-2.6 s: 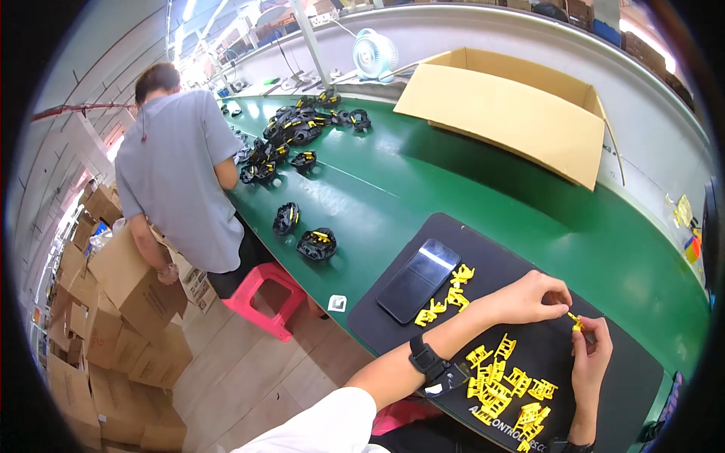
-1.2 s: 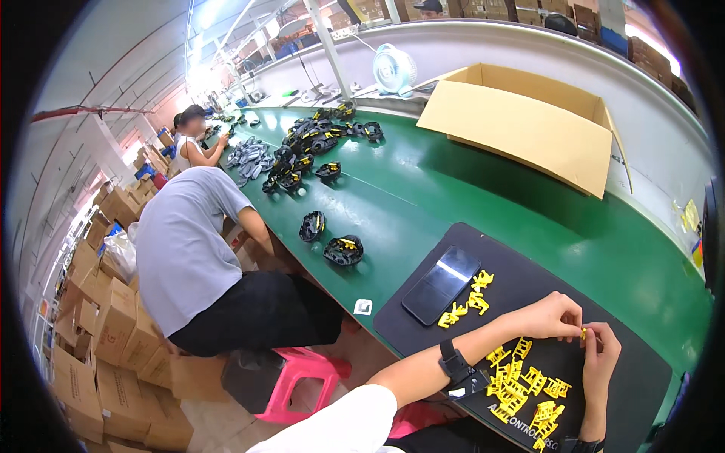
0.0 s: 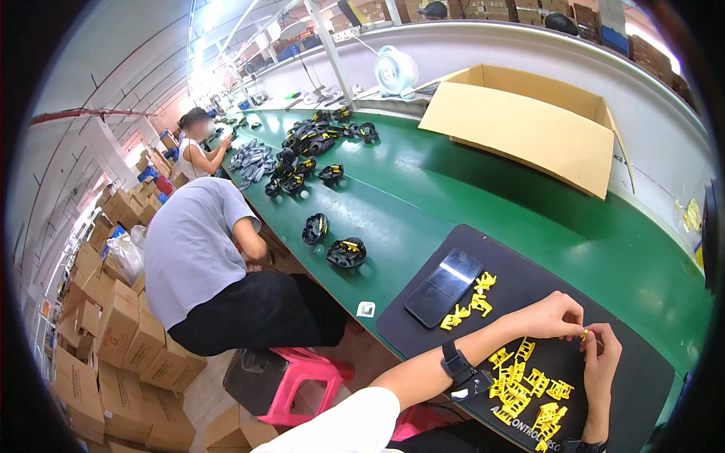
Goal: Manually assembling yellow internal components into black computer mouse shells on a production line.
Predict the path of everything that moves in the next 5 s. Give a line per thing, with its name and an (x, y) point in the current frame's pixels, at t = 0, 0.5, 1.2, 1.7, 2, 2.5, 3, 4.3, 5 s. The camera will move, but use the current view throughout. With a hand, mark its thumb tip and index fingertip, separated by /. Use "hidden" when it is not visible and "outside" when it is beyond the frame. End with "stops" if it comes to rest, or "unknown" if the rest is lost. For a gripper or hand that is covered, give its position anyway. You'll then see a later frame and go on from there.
small yellow plastic component: (585, 335) (582, 333) (581, 334) (582, 338) (585, 319) (524, 317) (455, 311) hidden hidden
left hand: (580, 330)/(571, 332) (582, 325)/(571, 328) (582, 326)/(571, 329) (580, 331)/(571, 332) (578, 313)/(571, 318) (471, 290)/(462, 292) (465, 300)/(461, 300) unknown
right hand: (589, 331)/(588, 333) (585, 336)/(586, 328) (582, 338)/(585, 331) (588, 334)/(585, 334) (593, 328)/(591, 317) (594, 325)/(590, 322) unknown

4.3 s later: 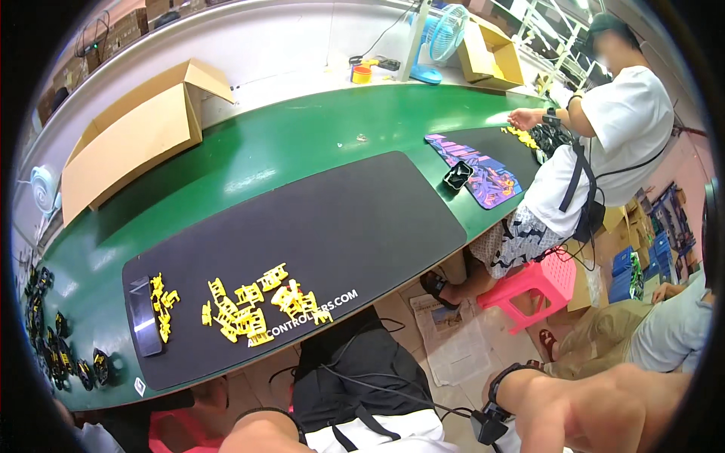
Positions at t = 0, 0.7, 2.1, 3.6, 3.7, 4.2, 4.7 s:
left hand: outside (99, 355)/(103, 358) outside (300, 397)/(352, 363) (317, 394)/(353, 374) (324, 384)/(314, 361) (321, 377)/(312, 373)
right hand: (587, 451)/outside outside (568, 439)/(561, 383) (432, 320)/(430, 336) (422, 338)/(424, 343) (404, 361)/(417, 353) (376, 360)/(383, 317)

